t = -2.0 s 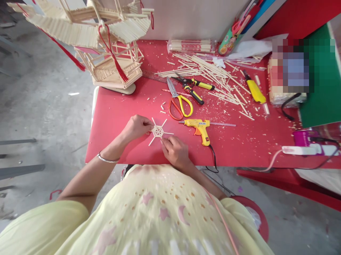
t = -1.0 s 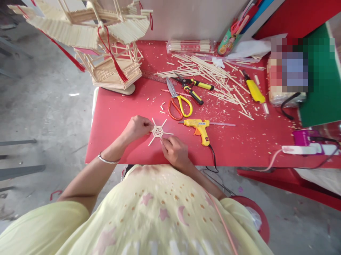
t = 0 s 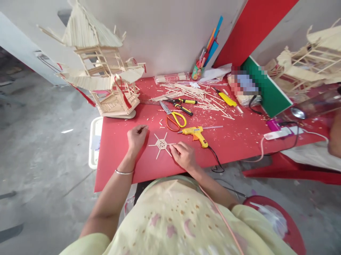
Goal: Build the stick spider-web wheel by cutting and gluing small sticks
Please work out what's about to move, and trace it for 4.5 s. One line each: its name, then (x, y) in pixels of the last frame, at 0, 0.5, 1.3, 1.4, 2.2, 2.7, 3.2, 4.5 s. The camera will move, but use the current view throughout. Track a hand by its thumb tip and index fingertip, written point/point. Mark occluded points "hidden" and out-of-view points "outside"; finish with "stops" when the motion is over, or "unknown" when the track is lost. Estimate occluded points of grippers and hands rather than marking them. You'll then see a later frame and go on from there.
yellow hot glue gun: (196, 133) (196, 133) (196, 133) (196, 133) (196, 133) (196, 133) (196, 133) (188, 136)
left hand: (146, 128)/(147, 127) (147, 130)/(148, 129) (148, 130)/(149, 130) (148, 131)/(149, 130) (149, 134)/(148, 135) (154, 145)/(152, 146) (154, 141)/(153, 143) (158, 136)/(159, 137)
right hand: (172, 147)/(171, 148) (172, 149)/(172, 150) (171, 152)/(175, 157) (170, 153)/(175, 157) (173, 149)/(173, 146) (173, 146)/(174, 146) (169, 156)/(169, 156) (195, 143)/(195, 137)

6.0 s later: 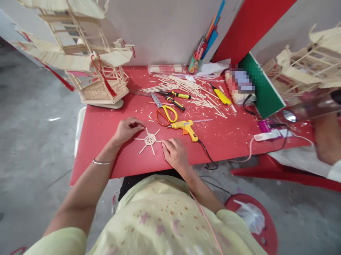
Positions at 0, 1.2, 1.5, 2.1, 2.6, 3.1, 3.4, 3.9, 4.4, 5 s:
left hand: (144, 127)/(144, 125) (142, 124)/(143, 126) (142, 122)/(143, 123) (148, 124)/(149, 125) (146, 132)/(147, 134) (148, 134)/(149, 136) (148, 133)/(148, 135) (147, 132)/(147, 133) (148, 112)/(149, 110) (159, 110)/(158, 110)
right hand: (164, 145)/(162, 142) (158, 151)/(160, 152) (159, 150)/(160, 150) (159, 150)/(160, 150) (159, 150)/(160, 150) (160, 150)/(160, 150) (160, 150)/(159, 149) (159, 150)/(160, 150) (199, 116)/(196, 117) (210, 99)/(209, 101)

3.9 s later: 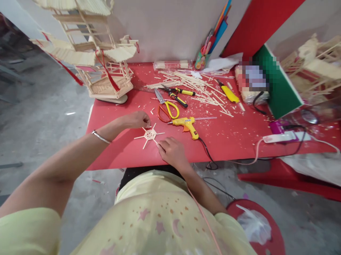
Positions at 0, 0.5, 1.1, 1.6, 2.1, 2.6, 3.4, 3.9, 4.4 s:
thin wooden stick: hidden hidden hidden (144, 119) (145, 127) (147, 129) (147, 130) (147, 129) (144, 127)
left hand: (148, 127)/(148, 128) (149, 107)/(151, 105) (159, 105)/(158, 104) (143, 121)/(144, 122) (141, 127)/(143, 127) (141, 129)/(145, 131) (142, 129)/(144, 132) (142, 130)/(144, 132) (141, 127)/(142, 129)
right hand: (158, 145)/(159, 145) (200, 113)/(198, 114) (214, 95)/(213, 97) (166, 134)/(166, 134) (161, 135)/(159, 134) (158, 130)/(153, 126) (156, 130)/(152, 127) (156, 130)/(153, 127) (159, 120)/(158, 114)

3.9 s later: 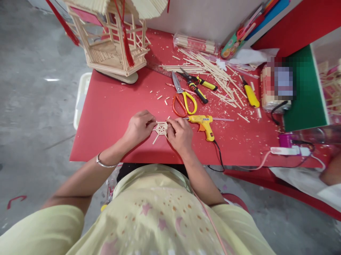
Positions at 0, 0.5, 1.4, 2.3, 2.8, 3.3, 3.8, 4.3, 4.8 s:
black and yellow snips: (196, 83) (196, 83) (196, 83) (194, 82) (195, 84) (217, 70) (170, 109) (163, 114) (165, 116)
thin wooden stick: (160, 123) (158, 119) (148, 107) (152, 104) (153, 104) (151, 101) (141, 103) (142, 105) (145, 107)
left hand: (154, 123)/(156, 125) (154, 119)/(154, 122) (146, 109)/(144, 111) (151, 106)/(148, 108) (151, 106)/(149, 109) (149, 104)/(147, 107) (144, 104)/(143, 104) (144, 107)/(144, 108) (147, 111)/(148, 112)
right hand: (170, 125)/(166, 120) (178, 115)/(176, 107) (183, 96)/(186, 85) (196, 90)/(200, 81) (202, 101)/(202, 80) (217, 83)/(232, 69) (176, 125)/(177, 103) (166, 126)/(172, 105) (165, 128)/(173, 110)

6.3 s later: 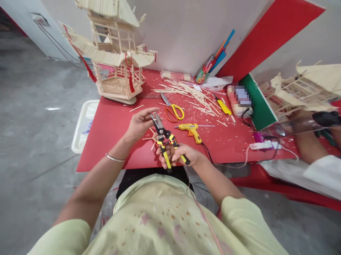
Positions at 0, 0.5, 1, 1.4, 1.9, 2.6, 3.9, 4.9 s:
black and yellow snips: (165, 140) (169, 125) (158, 121) (151, 118) (153, 117) (149, 117) (148, 119) (155, 118)
left hand: (158, 122)/(158, 109) (160, 119)/(159, 120) (150, 119)/(152, 118) (143, 115)/(145, 113) (143, 110)/(142, 108) (141, 113)/(144, 113) (140, 114)/(143, 115) (139, 109)/(138, 110)
right hand: (175, 159)/(158, 155) (171, 140)/(178, 123) (161, 135)/(169, 119) (159, 127)/(160, 120) (160, 129)/(163, 113) (156, 130)/(159, 112) (156, 130)/(157, 119) (158, 132)/(158, 123)

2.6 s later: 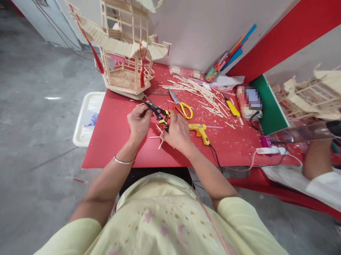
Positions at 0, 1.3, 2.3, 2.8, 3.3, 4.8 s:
black and yellow snips: (161, 115) (160, 117) (167, 118) (164, 118) (168, 121) (163, 121)
short wooden stick piece: hidden hidden (148, 108) (153, 111) (157, 113) (152, 111)
left hand: (151, 110)/(154, 111) (150, 112)/(153, 113) (151, 106)/(149, 107) (161, 116)/(159, 113) (156, 113)/(157, 113) (158, 110)/(153, 113)
right hand: (165, 129)/(170, 110) (164, 128)/(166, 117) (167, 131)/(167, 121) (168, 131)/(168, 120) (169, 132)/(171, 123) (164, 133)/(168, 123)

